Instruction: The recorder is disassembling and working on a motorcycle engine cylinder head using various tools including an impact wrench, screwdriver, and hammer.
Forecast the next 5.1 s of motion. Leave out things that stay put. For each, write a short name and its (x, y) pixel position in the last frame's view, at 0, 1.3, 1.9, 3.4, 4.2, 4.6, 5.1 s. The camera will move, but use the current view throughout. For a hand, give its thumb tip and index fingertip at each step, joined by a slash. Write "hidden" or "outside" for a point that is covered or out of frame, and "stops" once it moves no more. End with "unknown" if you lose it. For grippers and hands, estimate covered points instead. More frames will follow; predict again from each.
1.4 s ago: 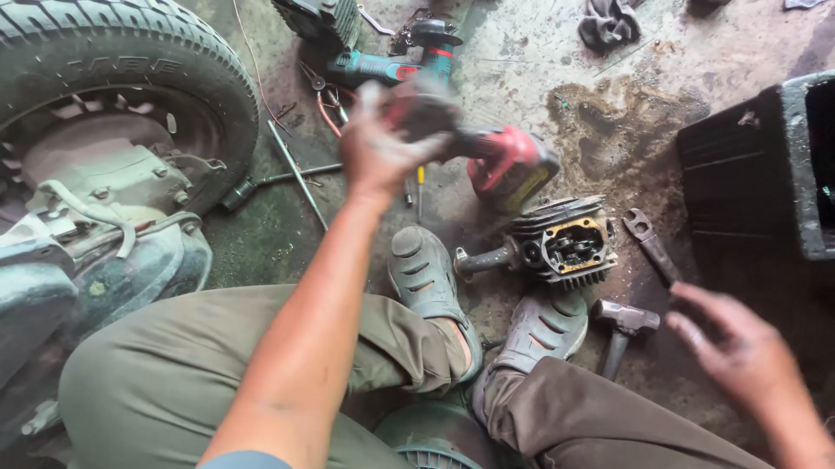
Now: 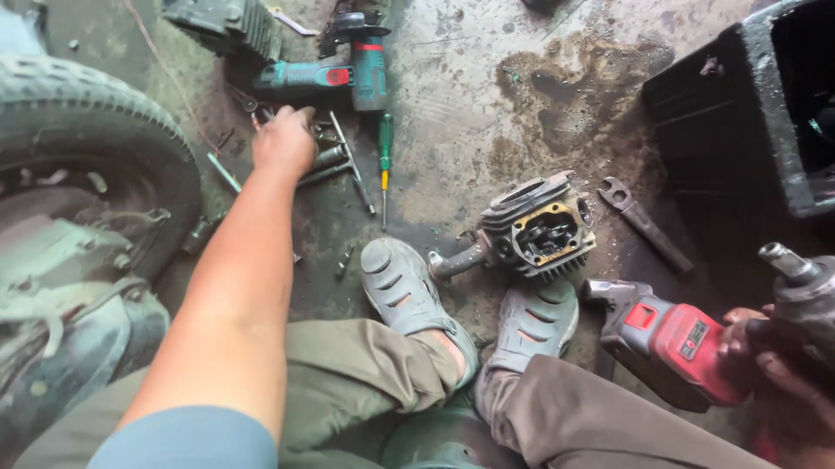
red cordless impact wrench: (744, 341) (773, 336) (756, 343) (800, 365) (690, 314) (698, 309) (684, 318)
finned engine cylinder head: (538, 232) (538, 232) (538, 232) (548, 219) (522, 210) (529, 217) (528, 217)
slim steel socket: hidden hidden (634, 259) (672, 261) (583, 226) (590, 232) (583, 235)
left hand: (306, 128)/(313, 116) (512, 219)/(526, 208) (607, 257)/(629, 249) (573, 277)/(576, 161) (565, 264)/(509, 158) (566, 273)/(512, 167) (562, 274)/(507, 170)
right hand: (758, 365)/(759, 330) (716, 358)/(762, 298) (706, 369)/(739, 311) (733, 383)/(715, 344) (655, 345)/(662, 315) (664, 339)/(659, 308) (646, 340)/(649, 304)

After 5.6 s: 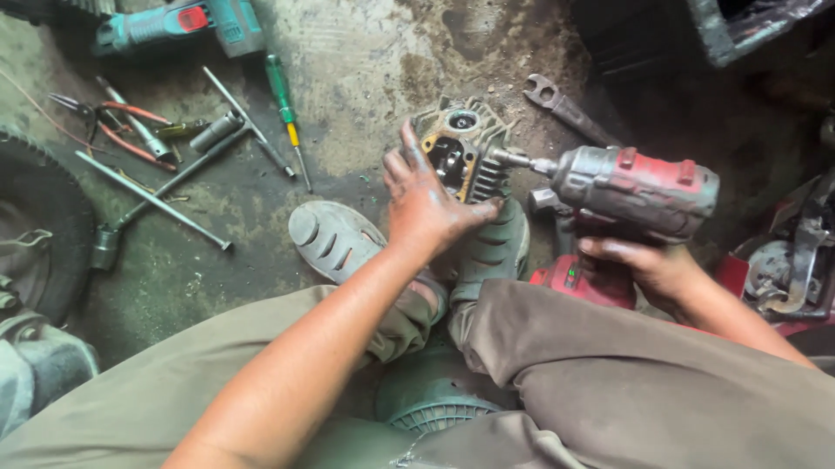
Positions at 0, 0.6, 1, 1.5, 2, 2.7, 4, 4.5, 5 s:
red cordless impact wrench: (629, 208) (639, 209) (666, 227) (601, 217) (621, 201) (641, 193) (677, 203) (684, 198) (666, 215)
finned engine cylinder head: (459, 154) (455, 155) (434, 141) (433, 138) (446, 134) (454, 132) (430, 119) (430, 119) (444, 142)
slim steel socket: (510, 158) (518, 157) (516, 177) (466, 181) (497, 172) (516, 172) (556, 171) (561, 172) (581, 171)
left hand: (496, 210)/(399, 118) (498, 211)/(397, 122) (452, 179)/(360, 129) (447, 150)/(351, 122) (492, 152)/(370, 117) (509, 159)/(381, 111) (466, 170)/(398, 79) (435, 165)/(436, 149) (475, 113)/(471, 104)
right hand: (587, 250)/(583, 221) (599, 251)/(602, 221) (610, 271)/(609, 215) (573, 258)/(568, 191) (584, 253)/(567, 181) (607, 246)/(592, 202) (650, 244)/(624, 230) (659, 239)/(635, 216) (648, 232)/(633, 227)

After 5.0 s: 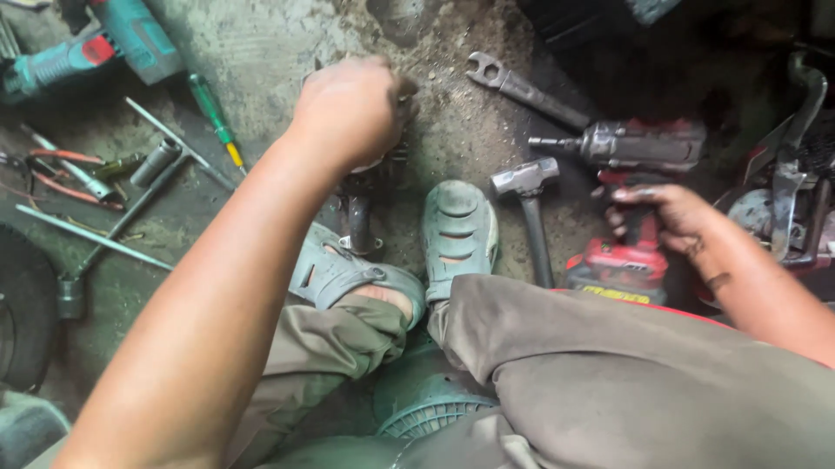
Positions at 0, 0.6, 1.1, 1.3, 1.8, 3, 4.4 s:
finned engine cylinder head: (378, 146) (368, 130) (365, 118) (350, 110) (346, 107) (343, 110) (353, 102)
finned side cover with orange gasket: hidden hidden (389, 134) (390, 129) (391, 118) (456, 146) hidden
left hand: (410, 106)/(405, 97) (406, 95)/(391, 77) (389, 100)/(344, 60) (372, 148)/(313, 75) (369, 149)/(318, 82) (393, 147)/(364, 128) (411, 201)/(434, 174)
right hand: (621, 197)/(606, 192) (609, 202)/(654, 208) (420, 119)/(424, 97) (392, 93)/(401, 96) (389, 118)/(397, 90) (471, 143)/(455, 119) (707, 240)/(714, 210)

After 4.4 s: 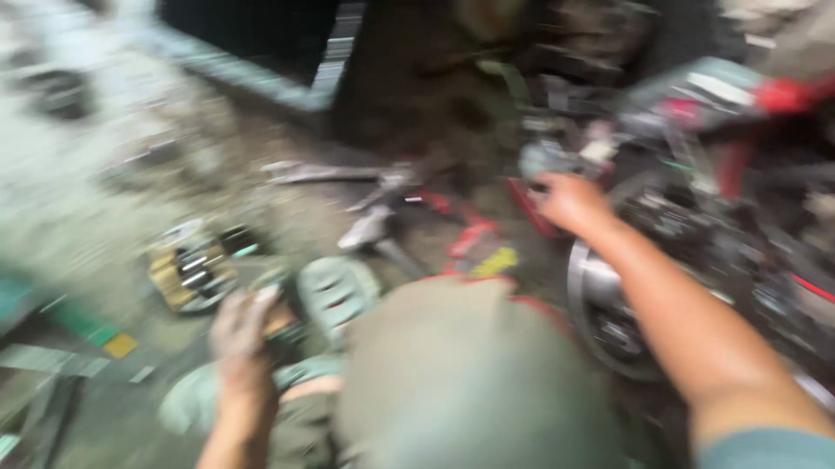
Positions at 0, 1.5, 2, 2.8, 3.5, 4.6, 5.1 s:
finned engine cylinder head: (196, 264) (196, 264) (204, 277) (173, 303) (160, 271) (212, 305) (224, 309)
finned side cover with orange gasket: hidden (412, 190) (573, 163) (574, 162) (568, 175) (497, 205) (497, 205)
left hand: (272, 321)/(274, 293) (340, 286)/(315, 252) (261, 286)/(129, 298) (157, 347)/(104, 310) (200, 315)/(96, 274) (228, 352)/(134, 285) (243, 367)/(153, 296)
right hand: (549, 202)/(541, 178) (422, 226)/(432, 170) (577, 186)/(589, 152) (586, 175)/(597, 150) (563, 178)/(575, 158) (273, 305)/(166, 253) (290, 314)/(189, 254)

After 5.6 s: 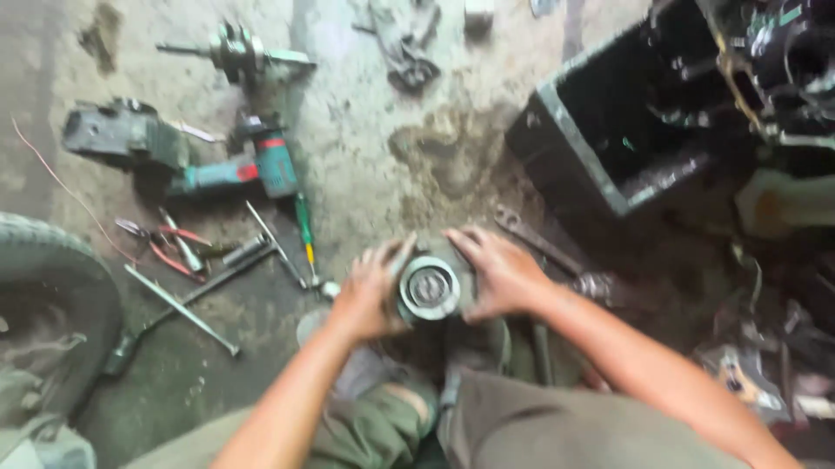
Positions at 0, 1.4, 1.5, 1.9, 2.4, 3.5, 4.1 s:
finned engine cylinder head: (431, 280) (396, 234) (403, 237) (433, 238) (439, 243) (446, 240) (447, 245)
left hand: (411, 319)/(413, 227) (338, 241)/(369, 225) (340, 244)/(373, 227) (434, 263)/(391, 258) (404, 260)/(401, 245) (411, 254)/(413, 245) (429, 273)/(419, 246)
right hand: (471, 319)/(448, 230) (477, 263)/(474, 221) (478, 261)/(478, 215) (459, 268)/(468, 221) (463, 257)/(464, 224) (473, 253)/(472, 229) (475, 228)/(472, 209)

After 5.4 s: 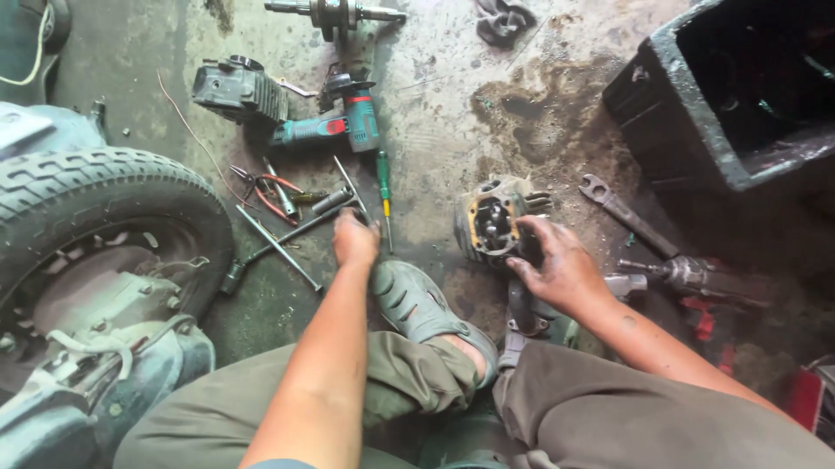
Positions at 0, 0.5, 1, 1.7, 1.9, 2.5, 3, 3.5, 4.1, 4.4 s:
finned engine cylinder head: (498, 224) (607, 194) (607, 194) (494, 211) (484, 212) (508, 224) (514, 224) (515, 228) (479, 216) (451, 213)
long T-handle wrench: (303, 228) (373, 186) outside (808, 218) (766, 213) (736, 239) (709, 270) (669, 249) (629, 228) (563, 207)
left hand: (376, 222)/(355, 213) (353, 182)/(361, 177) (712, 267)/(727, 246) (502, 245)/(473, 170) (488, 249)/(466, 172) (516, 265)/(493, 181) (526, 263)/(535, 248) (358, 212)/(348, 208) (503, 258)/(439, 189) (453, 239)/(417, 194)
right hand: (512, 263)/(523, 220) (607, 218)/(625, 182) (643, 284)/(620, 222) outside outside outside outside unknown

